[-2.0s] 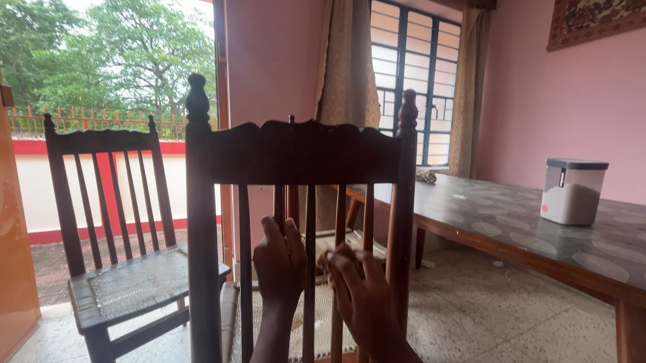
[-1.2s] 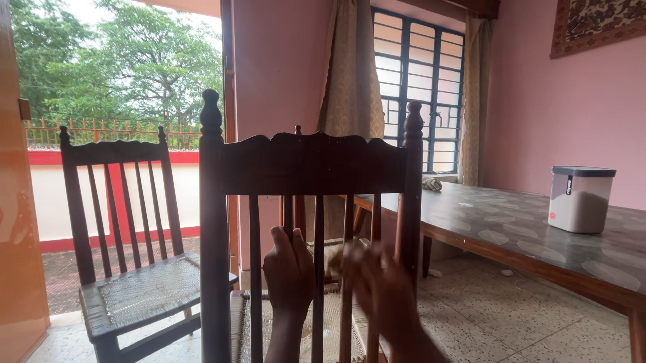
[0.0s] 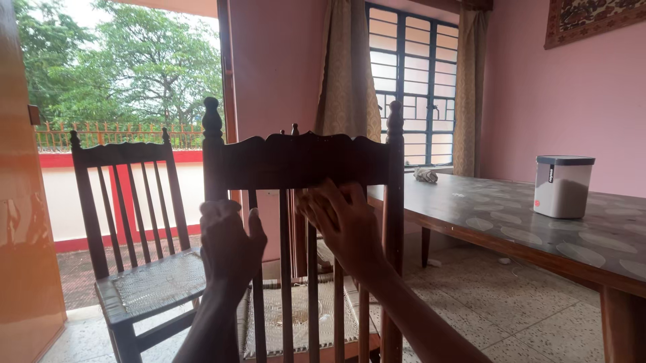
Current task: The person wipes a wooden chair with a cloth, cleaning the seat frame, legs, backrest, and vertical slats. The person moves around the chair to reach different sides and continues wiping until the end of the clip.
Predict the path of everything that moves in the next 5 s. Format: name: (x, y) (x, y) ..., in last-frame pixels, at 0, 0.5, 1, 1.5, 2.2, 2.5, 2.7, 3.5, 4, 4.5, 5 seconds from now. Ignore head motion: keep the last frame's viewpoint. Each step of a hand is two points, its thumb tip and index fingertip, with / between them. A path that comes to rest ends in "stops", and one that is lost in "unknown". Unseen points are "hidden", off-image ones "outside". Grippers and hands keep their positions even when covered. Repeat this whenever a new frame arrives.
brown cleaning cloth: (307, 202) (293, 264) (296, 249) (293, 214) (277, 238) (271, 236) (270, 310) (275, 318) (237, 202) (254, 256) (253, 266)
left hand: (252, 206)/(241, 212) (255, 220)/(257, 226) (258, 230)/(260, 240) (258, 231)/(258, 238) (226, 218)/(211, 216) (228, 224)/(214, 225) (228, 223)/(212, 223) (232, 223)/(216, 223) (238, 238)/(213, 217) (235, 247)/(219, 221) (220, 216)/(226, 227)
right hand: (310, 207)/(318, 186) (291, 273)/(294, 259) (293, 262)/(296, 251) (296, 219)/(299, 204) (273, 243)/(277, 236) (264, 246)/(267, 240) (265, 320)/(271, 309) (268, 318)/(281, 308) (234, 217)/(232, 198) (249, 265)/(250, 256) (249, 278)/(250, 267)

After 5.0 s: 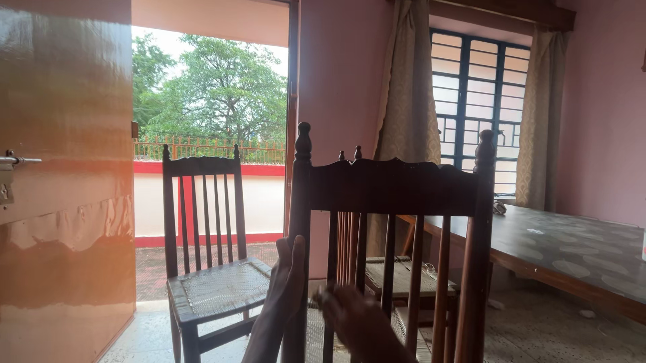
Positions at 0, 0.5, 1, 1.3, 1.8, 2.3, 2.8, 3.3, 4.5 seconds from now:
brown cleaning cloth: (322, 296) (319, 285) (308, 254) (288, 243) (297, 210) (284, 231) (304, 252) (304, 227) (297, 240)
left hand: (295, 243)/(297, 253) (294, 240)/(297, 248) (277, 241)/(309, 255) (267, 223)/(288, 232) (297, 198)/(297, 205) (296, 220)/(283, 226) (307, 252)/(301, 240) (318, 218)/(304, 215) (320, 239)/(306, 242)
right hand: (318, 309)/(319, 298) (320, 297)/(313, 282) (303, 250)/(304, 239) (355, 229)/(363, 211) (356, 253)/(354, 257) (356, 253)/(355, 256) (356, 254)/(356, 255) (354, 252)/(354, 255) (353, 259)/(355, 252)

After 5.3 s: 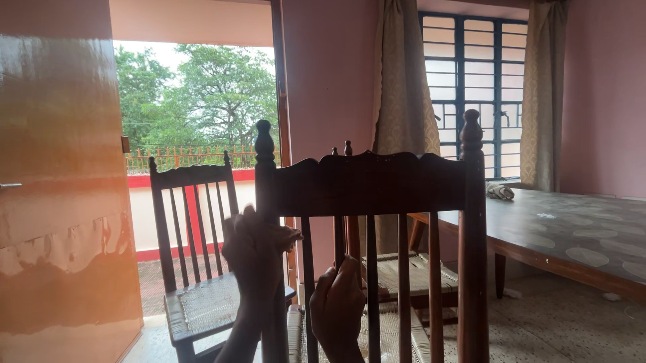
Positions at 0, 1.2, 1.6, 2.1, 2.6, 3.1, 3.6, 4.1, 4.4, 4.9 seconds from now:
brown cleaning cloth: (275, 237) (255, 343) (259, 335) outside (282, 360) outside outside outside outside outside
left hand: (253, 213)/(268, 219) (279, 327)/(285, 339) (288, 313)/(287, 320) (241, 352)/(287, 355) (248, 315)/(289, 330) (249, 327)/(272, 324) (242, 325)/(278, 331) (250, 348)/(273, 323) (224, 345)/(271, 336) (229, 351)/(275, 338)
right hand: (334, 269)/(335, 264) (333, 269)/(338, 257) (335, 341)/(334, 329) outside/(337, 337) outside/(283, 359) outside outside outside outside outside

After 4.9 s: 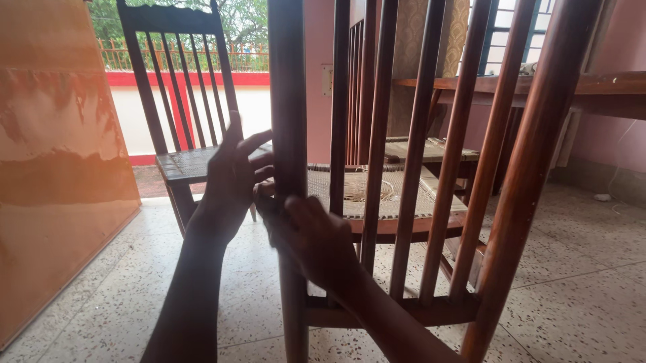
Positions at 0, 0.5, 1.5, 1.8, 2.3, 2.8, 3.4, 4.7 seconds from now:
brown cleaning cloth: (273, 210) (286, 289) (368, 183) (336, 304) (387, 164) (371, 292) (387, 238) (470, 191)
left hand: (223, 121)/(284, 135) (299, 161)/(291, 153) (350, 129)/(340, 119) (355, 137)/(344, 164) (344, 124)/(356, 153) (368, 132)/(355, 144) (362, 135)/(354, 152) (371, 144)/(353, 149)
right hand: (266, 220)/(258, 202) (286, 292)/(284, 287) (365, 194)/(370, 180) (329, 319)/(340, 317) (399, 168)/(417, 157) (377, 285)/(390, 280) (381, 250)/(397, 235) (465, 194)/(471, 193)

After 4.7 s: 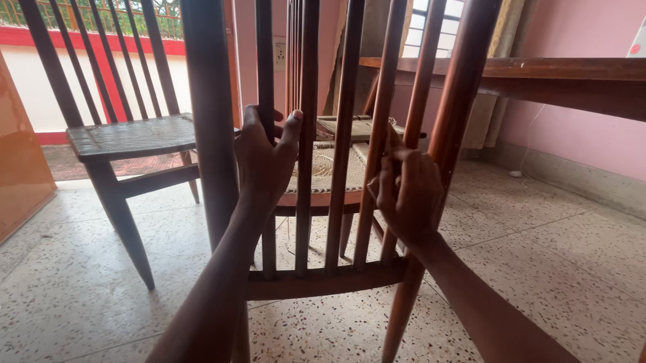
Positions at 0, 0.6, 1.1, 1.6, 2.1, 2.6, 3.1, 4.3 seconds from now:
brown cleaning cloth: (392, 161) (454, 129) (449, 207) (441, 177) (413, 226) (411, 216) (406, 243) (283, 287)
left hand: (298, 114)/(282, 120) (336, 132)/(292, 84) (354, 135)/(301, 97) (365, 138)/(304, 98) (314, 124)/(285, 93) (252, 147)/(187, 123) (251, 180)/(189, 153) (209, 228)/(225, 252)
right hand: (388, 164)/(393, 163) (466, 115)/(470, 118) (473, 196)/(455, 202) (471, 150)/(465, 158) (418, 215)/(424, 223) (384, 214)/(423, 203) (395, 218)/(410, 223) (252, 266)/(273, 250)

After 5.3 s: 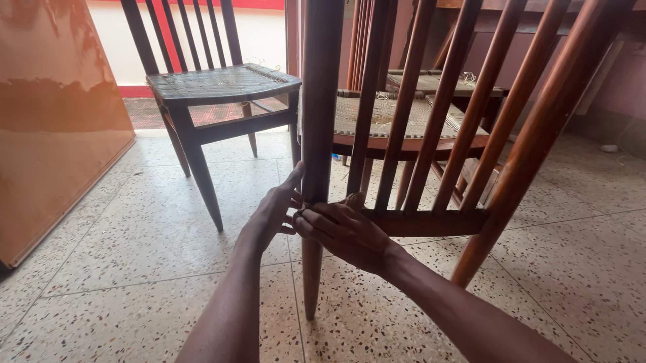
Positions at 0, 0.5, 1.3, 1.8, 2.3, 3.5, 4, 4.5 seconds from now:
brown cleaning cloth: (328, 214) (428, 213) (425, 214) (389, 231) (408, 206) (351, 214) (336, 220) (343, 221)
left hand: (297, 167)/(302, 200) (328, 202)/(300, 198) (334, 206)/(309, 201) (327, 204)/(305, 200) (327, 206)/(309, 201) (329, 209)/(308, 203) stops
right hand: (323, 239)/(305, 225) (426, 242)/(412, 234) (429, 237)/(410, 237) (373, 258)/(360, 258) (407, 233)/(388, 231) (343, 226)/(345, 217) (340, 225)/(349, 218) (345, 235)/(347, 214)

